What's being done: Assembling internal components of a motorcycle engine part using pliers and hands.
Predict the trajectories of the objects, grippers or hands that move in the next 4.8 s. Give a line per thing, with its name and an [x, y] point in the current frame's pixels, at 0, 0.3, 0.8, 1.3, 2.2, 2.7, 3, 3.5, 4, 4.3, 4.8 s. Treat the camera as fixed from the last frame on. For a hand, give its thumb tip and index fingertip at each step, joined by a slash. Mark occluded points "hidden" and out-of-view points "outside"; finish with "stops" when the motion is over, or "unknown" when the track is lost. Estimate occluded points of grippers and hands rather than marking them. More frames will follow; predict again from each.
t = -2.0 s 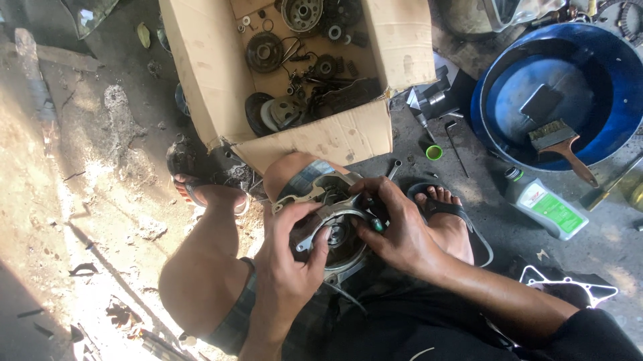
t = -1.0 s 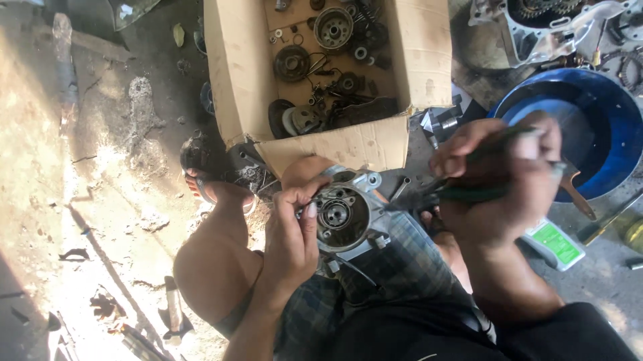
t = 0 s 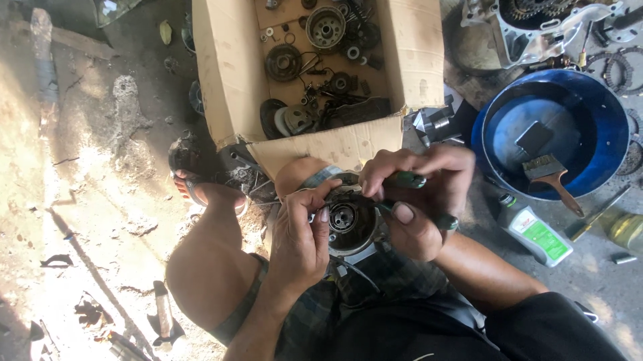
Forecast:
green-handled long-nose pliers: [400, 197] [400, 206] [397, 213] [396, 222] [406, 229] [416, 219] [419, 211] [414, 221] [416, 205] [428, 207] [455, 205]
left hand: [327, 212]/[324, 196] [324, 212]/[321, 191] [323, 214]/[318, 199] [312, 205]/[321, 195] [316, 206]/[321, 201] [321, 206]/[323, 199] [321, 206]/[325, 200] [322, 205]/[326, 198] [321, 210]/[315, 198] [325, 214]/[323, 196] [320, 213]/[317, 205]
right hand: [399, 206]/[424, 170] [396, 220]/[395, 186] [386, 228]/[382, 214] [378, 241]/[376, 215] [406, 260]/[378, 211] [416, 248]/[387, 196] [416, 238]/[383, 184] [405, 246]/[378, 198] [412, 233]/[401, 204] [437, 231]/[429, 198] [483, 228]/[502, 147]

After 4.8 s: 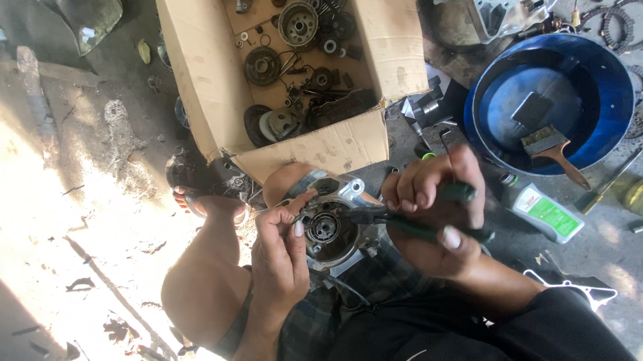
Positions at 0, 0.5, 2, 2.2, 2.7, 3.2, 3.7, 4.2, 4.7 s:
silver metal engine cylinder head: [328, 228] [323, 229] [313, 234] [309, 237] [304, 237] [309, 232] [315, 229] stops
green-handled long-nose pliers: [412, 214] [407, 198] [387, 183] [380, 175] [367, 170] [374, 205] [364, 217] [363, 223] [362, 227]
left hand: [296, 227]/[291, 220] [289, 230]/[282, 219] [273, 224]/[279, 217] [278, 220]/[282, 222] [283, 221]/[283, 219] [273, 224]/[277, 224] [295, 230]/[290, 229] [295, 221]/[293, 213] [297, 231]/[296, 225]
right hand: [443, 234]/[451, 148] [382, 193]/[377, 182] [318, 220]/[316, 221] [302, 225]/[313, 224] [309, 228]/[317, 223] [344, 199]/[346, 195] [342, 219]/[338, 201] [339, 224]/[336, 199] [342, 230]/[341, 205]

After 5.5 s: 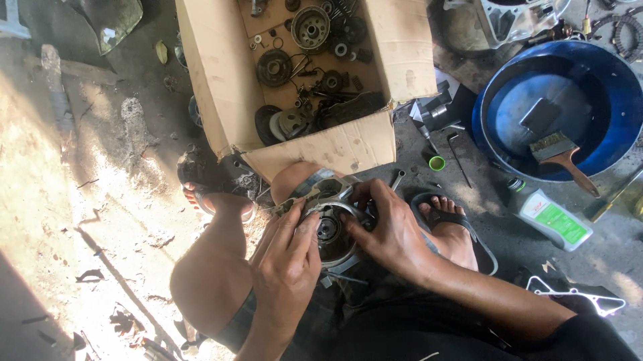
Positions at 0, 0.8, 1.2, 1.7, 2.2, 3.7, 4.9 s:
left hand: [310, 228]/[313, 213] [314, 236]/[318, 220] [312, 235]/[318, 217] [312, 235]/[319, 214] [312, 239]/[315, 221] [328, 229]/[321, 224] [324, 236]/[326, 224]
right hand: [348, 220]/[357, 201] [354, 225]/[357, 200] [353, 223]/[357, 201] [351, 224]/[357, 202] [346, 227]/[354, 198] [328, 232]/[338, 231] [353, 228]/[355, 195]

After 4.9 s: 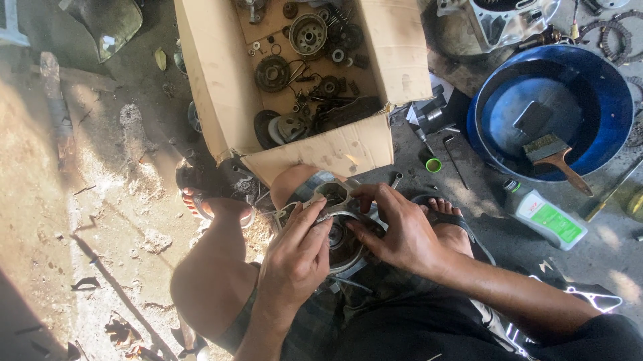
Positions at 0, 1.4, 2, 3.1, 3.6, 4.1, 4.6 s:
left hand: [325, 234]/[327, 221] [315, 227]/[322, 215] [309, 250]/[314, 221] [315, 249]/[321, 222] [318, 256]/[322, 228] [314, 252]/[316, 232] [326, 242]/[321, 230]
right hand: [353, 226]/[356, 193] [348, 222]/[340, 187] [346, 226]/[336, 186] [348, 222]/[337, 192] [350, 230]/[337, 198] [342, 228]/[335, 195] [344, 218]/[338, 186]

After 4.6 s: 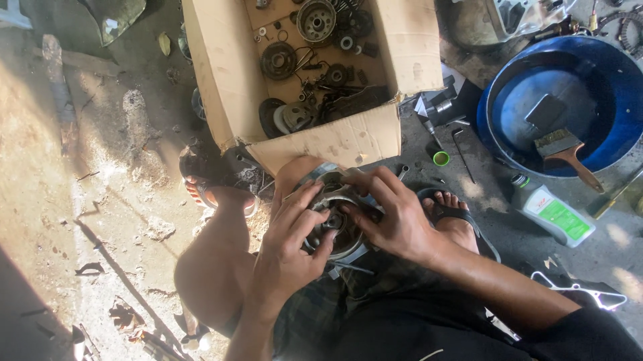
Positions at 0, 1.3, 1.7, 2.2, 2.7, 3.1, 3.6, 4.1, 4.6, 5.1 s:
green-handled long-nose pliers: [370, 210] [404, 177] [379, 212] hidden hidden hidden hidden hidden hidden hidden
left hand: [331, 233]/[326, 221] [337, 229]/[328, 223] [331, 226]/[329, 214] [336, 249]/[326, 214] [332, 242]/[324, 208] stops
right hand: [350, 210]/[345, 177] [338, 207]/[345, 206] [353, 212]/[356, 188] [353, 224]/[360, 194] [352, 222]/[359, 190] [348, 224]/[358, 194] [347, 225]/[358, 197] [353, 223]/[357, 194] [354, 223]/[359, 198] [360, 223]/[360, 197]

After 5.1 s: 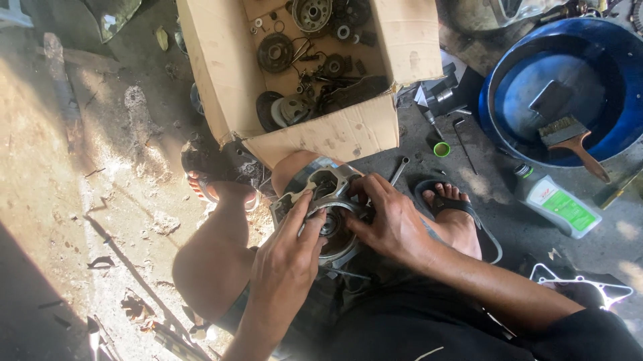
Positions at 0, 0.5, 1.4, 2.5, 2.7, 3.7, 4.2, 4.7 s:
silver metal engine cylinder head: [329, 221] [328, 223] [325, 220] [312, 220] [309, 227] [288, 229] [284, 223] [293, 224]
green-handled long-nose pliers: hidden hidden hidden hidden hidden [282, 205] [324, 210] [321, 213]
left hand: [319, 241]/[319, 214] [320, 243]/[321, 209] [311, 227]/[305, 235] [301, 217]/[304, 236] [299, 219]/[300, 235] [270, 211]/[263, 197] [277, 210]/[275, 208] [275, 212]/[273, 208]
right hand: [353, 219]/[353, 193] [348, 217]/[352, 193] [345, 212]/[339, 197] [329, 210]/[334, 200] [342, 201]/[344, 191] [297, 193]/[259, 164] [306, 233]/[290, 186] [305, 242]/[292, 192]

